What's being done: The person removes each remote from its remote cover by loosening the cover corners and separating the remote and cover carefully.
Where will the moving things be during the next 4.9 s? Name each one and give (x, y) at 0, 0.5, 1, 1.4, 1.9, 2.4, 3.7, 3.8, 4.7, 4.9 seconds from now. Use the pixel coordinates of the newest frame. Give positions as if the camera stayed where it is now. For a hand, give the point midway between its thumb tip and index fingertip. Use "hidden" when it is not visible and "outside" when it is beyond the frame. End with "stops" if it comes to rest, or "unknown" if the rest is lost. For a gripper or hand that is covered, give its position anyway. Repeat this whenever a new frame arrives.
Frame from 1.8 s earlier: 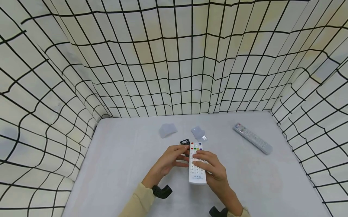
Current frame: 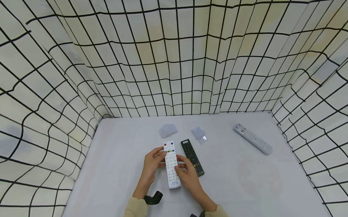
left hand: (159, 150) (158, 152) (157, 153) (157, 153) (160, 150) (188, 147) (229, 136) (231, 135) (237, 135) (235, 134)
right hand: (169, 161) (167, 162) (167, 162) (167, 163) (174, 165) (197, 159) (251, 145) stops

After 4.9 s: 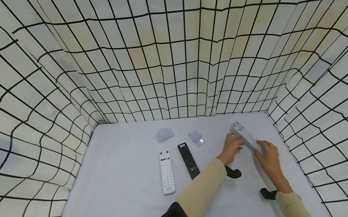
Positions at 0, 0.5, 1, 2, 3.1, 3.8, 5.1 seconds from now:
long gray remote: (248, 138) (248, 142) (243, 150) (230, 163) (212, 163) (204, 166) (200, 169)
translucent plastic remote cover: (248, 138) (248, 142) (243, 150) (230, 163) (212, 163) (204, 166) (200, 169)
left hand: (232, 136) (237, 135) (237, 144) (218, 159) (202, 157) (198, 161) (194, 167)
right hand: (249, 146) (246, 150) (242, 157) (229, 161) (213, 143) (202, 150) (204, 151)

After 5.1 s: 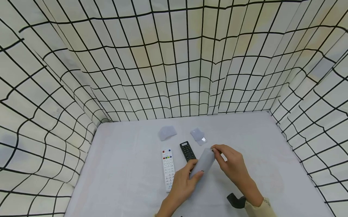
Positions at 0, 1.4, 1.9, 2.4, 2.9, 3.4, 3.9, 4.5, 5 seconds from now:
long gray remote: (202, 167) (208, 180) (210, 182) (209, 185) (207, 176) (202, 174) (201, 175) (196, 177) (196, 177)
translucent plastic remote cover: (202, 167) (208, 180) (210, 182) (209, 185) (207, 176) (202, 174) (201, 175) (196, 177) (196, 177)
left hand: (196, 165) (201, 163) (200, 163) (199, 164) (196, 163) (192, 165) (189, 166) (183, 163) (183, 163)
right hand: (206, 150) (206, 161) (206, 162) (205, 166) (202, 165) (198, 163) (197, 165) (192, 166) (192, 165)

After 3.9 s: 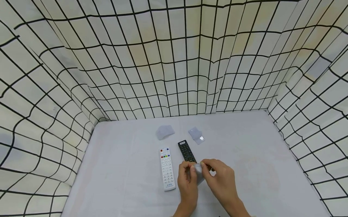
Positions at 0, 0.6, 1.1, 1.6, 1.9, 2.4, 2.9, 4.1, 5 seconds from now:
long gray remote: (198, 174) (194, 175) (194, 175) (192, 176) (189, 176) (188, 177) (187, 172) (187, 175) (185, 179)
translucent plastic remote cover: (198, 174) (194, 175) (194, 175) (192, 176) (189, 176) (188, 177) (187, 172) (187, 175) (185, 179)
left hand: (187, 165) (181, 161) (181, 162) (181, 161) (178, 160) (180, 160) (179, 159) (179, 162) (174, 164)
right hand: (195, 164) (190, 165) (190, 164) (189, 161) (188, 167) stops

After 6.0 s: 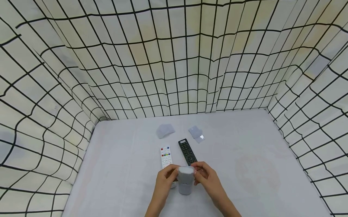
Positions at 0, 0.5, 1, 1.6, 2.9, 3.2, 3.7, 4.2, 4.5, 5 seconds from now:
translucent plastic remote cover: (185, 180) (185, 182) (185, 182) (185, 184) (185, 188) stops
left hand: (174, 166) (171, 170) (171, 174) (170, 177) (169, 184) (169, 183) (169, 185) (170, 183) stops
right hand: (185, 167) (185, 175) (184, 178) (184, 179) (186, 183) (186, 184) (186, 186) (186, 184) (185, 180) (181, 178)

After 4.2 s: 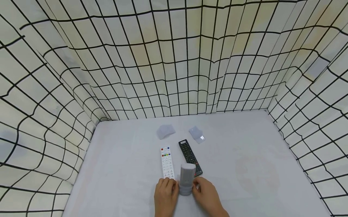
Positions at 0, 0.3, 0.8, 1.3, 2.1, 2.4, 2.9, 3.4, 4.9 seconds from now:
long gray remote: (187, 178) (186, 178) (188, 178) (194, 172) (203, 159) (206, 153) (211, 149) (210, 147) (206, 148)
translucent plastic remote cover: (185, 190) (186, 190) (184, 190) (188, 186) (197, 174) (200, 169) (205, 164) (204, 162) (202, 164)
left hand: (170, 183) (171, 183) (171, 181) (175, 177) (188, 183) (190, 181) (196, 174) (192, 171) (191, 179)
right hand: (186, 185) (186, 180) (181, 178) (188, 167) (198, 151) (201, 147) (206, 140) (206, 138) (203, 137)

